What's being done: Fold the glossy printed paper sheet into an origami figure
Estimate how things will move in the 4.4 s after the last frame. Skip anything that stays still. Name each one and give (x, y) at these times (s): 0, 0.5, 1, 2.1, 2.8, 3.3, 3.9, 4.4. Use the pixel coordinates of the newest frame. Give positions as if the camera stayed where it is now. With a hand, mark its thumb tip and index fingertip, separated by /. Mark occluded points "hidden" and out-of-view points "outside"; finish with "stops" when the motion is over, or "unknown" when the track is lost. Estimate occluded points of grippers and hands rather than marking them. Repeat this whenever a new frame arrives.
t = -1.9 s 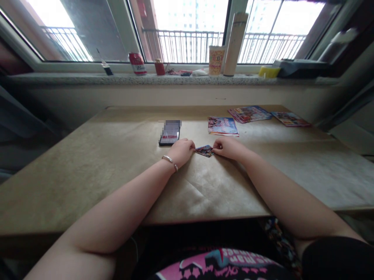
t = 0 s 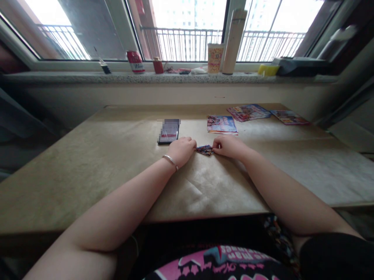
left hand: (194, 148)/(193, 150) (192, 147)/(192, 149) (193, 148)/(191, 150) (200, 148)/(201, 149) (197, 148)/(202, 149) (195, 151)/(200, 152) (204, 155)/(204, 148) (203, 149)/(203, 146)
right hand: (214, 149)/(215, 150) (216, 150)/(217, 151) (217, 150)/(217, 151) (208, 146)/(208, 148) (211, 150)/(209, 150) (212, 153)/(209, 154) (208, 151)/(210, 151) (206, 154)/(205, 150)

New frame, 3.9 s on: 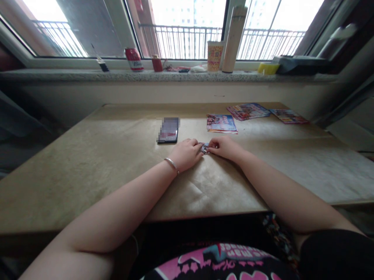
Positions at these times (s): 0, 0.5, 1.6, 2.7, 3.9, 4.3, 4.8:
right hand: (207, 150)/(210, 150) (206, 153)/(205, 149) (207, 147)/(208, 146) (209, 146)/(203, 145) (209, 145)/(209, 135) (209, 145)/(205, 144) (209, 144)/(208, 139)

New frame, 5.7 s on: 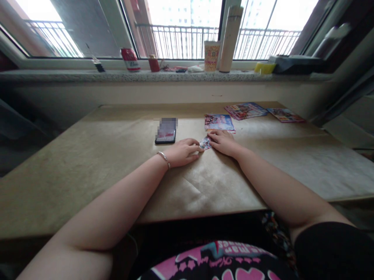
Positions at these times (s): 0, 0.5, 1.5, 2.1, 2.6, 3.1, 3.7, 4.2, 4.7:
left hand: (198, 156)/(204, 151) (199, 154)/(202, 147) (197, 148)/(195, 142) (194, 145)/(195, 145) (194, 146)/(198, 147) (194, 147)/(198, 148) stops
right hand: (209, 142)/(207, 135) (208, 142)/(208, 137) (204, 148)/(205, 144) (204, 145)/(204, 145) (206, 146)/(202, 147) (207, 146)/(201, 148) stops

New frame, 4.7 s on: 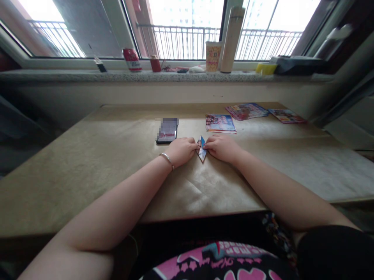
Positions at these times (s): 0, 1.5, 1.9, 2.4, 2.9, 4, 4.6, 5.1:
left hand: (196, 150)/(199, 150) (194, 152)/(201, 150) (195, 152)/(199, 151) (195, 147)/(198, 135) (193, 144)/(197, 141) (196, 152)/(199, 152) (197, 153)/(201, 155) (198, 150)/(197, 148)
right hand: (208, 150)/(203, 150) (207, 149)/(207, 149) (206, 151)/(206, 142) (208, 149)/(204, 142) (207, 146)/(204, 142) (207, 152)/(204, 151) (209, 148)/(208, 149) (205, 151)/(204, 151)

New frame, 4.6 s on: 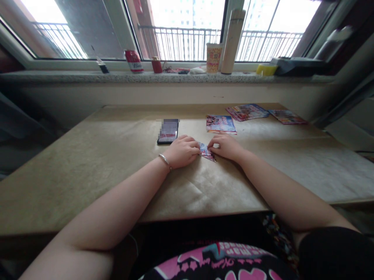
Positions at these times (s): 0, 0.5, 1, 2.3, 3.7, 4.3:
left hand: (198, 154)/(201, 155) (199, 150)/(198, 149) (199, 148)/(197, 143) (197, 150)/(199, 150) stops
right hand: (209, 149)/(209, 150) (206, 151)/(205, 152) (204, 149)/(204, 142) (208, 149)/(205, 150) (210, 152)/(205, 153) (205, 153)/(201, 152)

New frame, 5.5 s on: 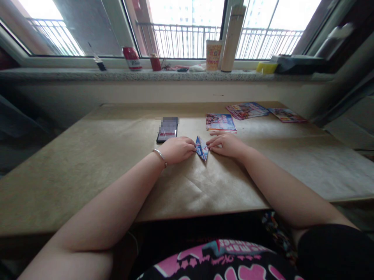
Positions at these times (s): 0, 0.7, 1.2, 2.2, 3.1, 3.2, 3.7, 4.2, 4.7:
folded glossy printed paper: (202, 150) (209, 154) (204, 148) stops
left hand: (193, 152)/(196, 153) (202, 161)/(206, 155) (200, 156)/(204, 149) (197, 151)/(196, 153) (199, 151)/(200, 151) (200, 152)/(200, 152) (200, 150)/(198, 151) (198, 152)/(201, 151) (200, 153)/(201, 153)
right hand: (211, 149)/(207, 150) (208, 149)/(208, 140) (208, 150)/(205, 148) (209, 150)/(204, 149) (204, 152)/(205, 151) (204, 151)/(205, 151) (205, 151)/(205, 151) (206, 148)/(206, 150) (208, 149)/(206, 150)

